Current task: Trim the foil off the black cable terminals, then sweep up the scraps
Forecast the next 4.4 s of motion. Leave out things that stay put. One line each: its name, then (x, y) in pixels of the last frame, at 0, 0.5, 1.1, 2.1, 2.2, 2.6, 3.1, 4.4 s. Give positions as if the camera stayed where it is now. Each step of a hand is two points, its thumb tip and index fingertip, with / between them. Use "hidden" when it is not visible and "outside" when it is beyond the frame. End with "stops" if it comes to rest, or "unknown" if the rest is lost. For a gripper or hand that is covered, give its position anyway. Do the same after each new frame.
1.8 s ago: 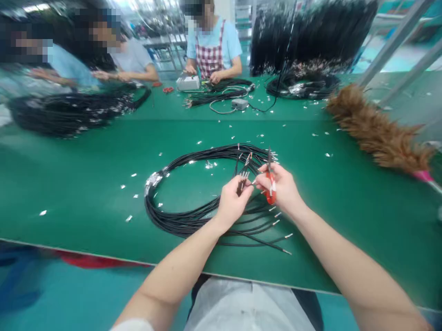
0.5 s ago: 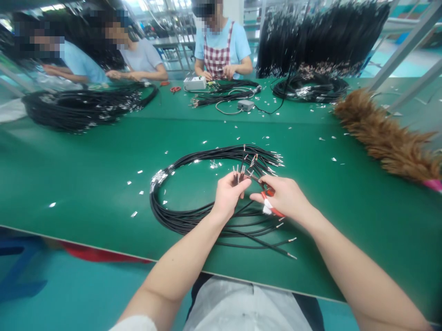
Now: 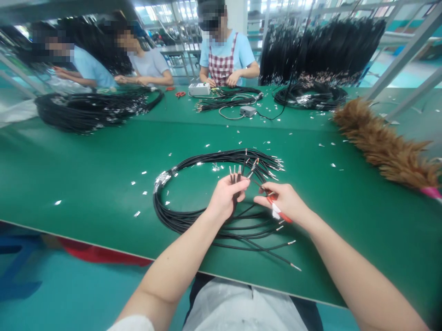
red-handled scissors: (273, 201) (267, 191) (281, 199) (258, 187) (258, 186) (262, 195) (263, 195) (270, 218)
bunch of black cables with metal terminals: (235, 181) (248, 190) (244, 192) (231, 182) (233, 183) (234, 185) (235, 185) (240, 185)
left hand: (251, 182)/(246, 182) (265, 194)/(256, 194) (260, 198)/(255, 198) (242, 180)/(242, 182) (244, 181)/(244, 184) (250, 184)/(246, 183) (251, 186)/(247, 188) (250, 188)/(249, 190)
right hand: (256, 199)/(262, 197) (262, 194)/(263, 198) (265, 201)/(269, 196) (242, 184)/(249, 176) (241, 188)/(249, 180) (246, 198)/(254, 189) (247, 197)/(255, 190) (256, 209)/(259, 221)

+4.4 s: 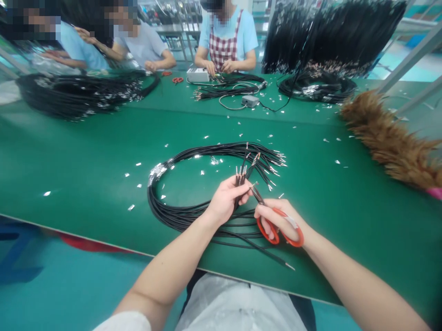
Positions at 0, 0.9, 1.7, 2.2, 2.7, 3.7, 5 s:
red-handled scissors: (271, 217) (292, 190) (265, 186) (257, 193) (270, 182) (269, 179) (269, 196)
bunch of black cables with metal terminals: (240, 181) (243, 178) (237, 187) (234, 182) (240, 184) (235, 179) (228, 178)
left hand: (250, 185)/(250, 186) (249, 181)/(252, 185) (256, 191)/(250, 190) (253, 188)/(245, 190) (257, 188)/(252, 193) (252, 185)/(249, 190) (246, 177)/(244, 182)
right hand: (256, 207)/(259, 219) (271, 194)/(276, 178) (255, 183)/(253, 173) (257, 188)/(246, 184) (253, 180)/(257, 172) (251, 179)/(257, 172) (253, 199)/(259, 190)

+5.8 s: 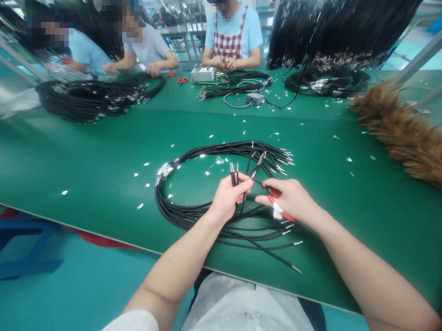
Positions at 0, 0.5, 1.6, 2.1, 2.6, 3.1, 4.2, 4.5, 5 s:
red-handled scissors: (276, 198) (276, 189) (264, 210) (287, 210) (288, 206) (271, 201) (284, 204) (274, 200) (265, 203)
bunch of black cables with metal terminals: (235, 178) (235, 178) (254, 193) (251, 200) (252, 199) (252, 190) (255, 197) (252, 190) (253, 193)
left hand: (254, 181)/(249, 183) (254, 183)/(250, 186) (263, 212)/(260, 208) (271, 220)/(266, 217) (272, 216)/(266, 215) (262, 206)/(254, 206) (269, 205)/(264, 208) (266, 200)/(255, 203) (266, 209)/(253, 207)
right hand: (256, 199)/(262, 191) (270, 183)/(261, 181) (268, 211)/(270, 220) (273, 217)/(277, 201) (280, 214)/(281, 208) (270, 207)/(268, 211) (276, 209)/(278, 196) (273, 205)/(275, 211) (268, 209)/(263, 213)

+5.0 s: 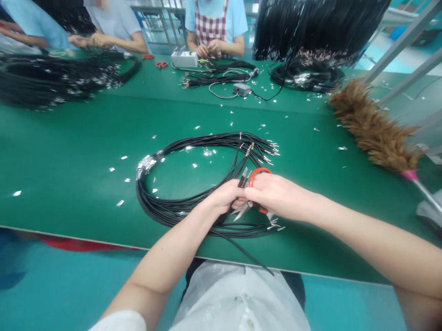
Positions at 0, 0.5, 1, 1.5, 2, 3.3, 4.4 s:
red-handled scissors: (254, 191) (272, 189) (267, 182) (264, 190) (263, 191) (254, 184) (275, 162)
bunch of black cables with metal terminals: (242, 183) (242, 185) (225, 167) (225, 168) (225, 169) (239, 180) (221, 167)
left hand: (254, 197)/(242, 196) (259, 195)/(252, 198) (241, 171)/(237, 169) (243, 173)/(236, 172) (244, 174)/(236, 173) (254, 190)/(248, 188) (238, 168)/(231, 169)
right hand: (257, 196)/(252, 201) (261, 196)/(263, 182) (258, 175)/(257, 172) (258, 184)/(261, 184) (259, 185)/(263, 186) (251, 189)/(253, 193) (259, 160)/(270, 157)

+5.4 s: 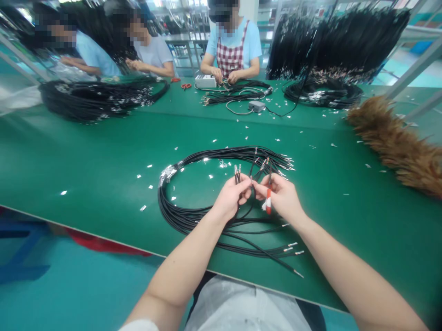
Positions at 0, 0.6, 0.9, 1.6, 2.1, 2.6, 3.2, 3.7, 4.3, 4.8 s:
red-handled scissors: (269, 192) (280, 216) (273, 209) (283, 202) (276, 195) (277, 195) (280, 178) (275, 181) (278, 184) (280, 186)
bunch of black cables with metal terminals: (238, 179) (237, 179) (235, 179) (238, 177) (243, 181) (244, 181) (254, 183) (245, 186) stops
left hand: (254, 179)/(249, 183) (251, 178)/(248, 183) (249, 177)/(248, 183) (253, 180)/(249, 179) (258, 186)/(256, 188) (258, 185)/(257, 187) (262, 185)/(261, 187) (264, 189)/(258, 192) (263, 188)/(257, 189) (260, 191)/(256, 197)
right hand: (256, 185)/(264, 187) (258, 212)/(265, 218) (254, 202)/(263, 216) (264, 199)/(270, 188) (270, 189)/(278, 189) (277, 186)/(280, 191) (265, 174)/(270, 166) (262, 180)/(267, 172) (265, 183)/(267, 173) (264, 189)/(266, 181)

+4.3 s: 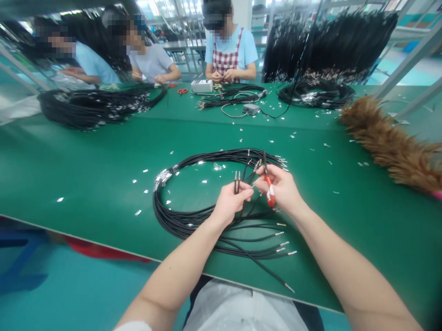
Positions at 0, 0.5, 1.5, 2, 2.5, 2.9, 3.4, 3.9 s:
red-handled scissors: (269, 185) (270, 186) (265, 194) (272, 182) (261, 200) (283, 202) (265, 191) (268, 185)
bunch of black cables with metal terminals: (237, 187) (239, 188) (231, 181) (232, 181) (245, 192) (241, 194) (238, 188) (231, 184)
left hand: (255, 190)/(250, 191) (251, 193)/(249, 199) (245, 182)/(242, 185) (247, 183)/(245, 186) (259, 204)/(257, 202) (259, 204)/(258, 203) (254, 193)/(250, 199) (250, 188)/(247, 187)
right hand: (257, 184)/(258, 175) (255, 190)/(257, 183) (251, 197)/(259, 192) (264, 182)/(259, 176) (261, 206)/(263, 210) (264, 212)/(273, 202) (264, 195)/(259, 202) (260, 175)/(268, 172)

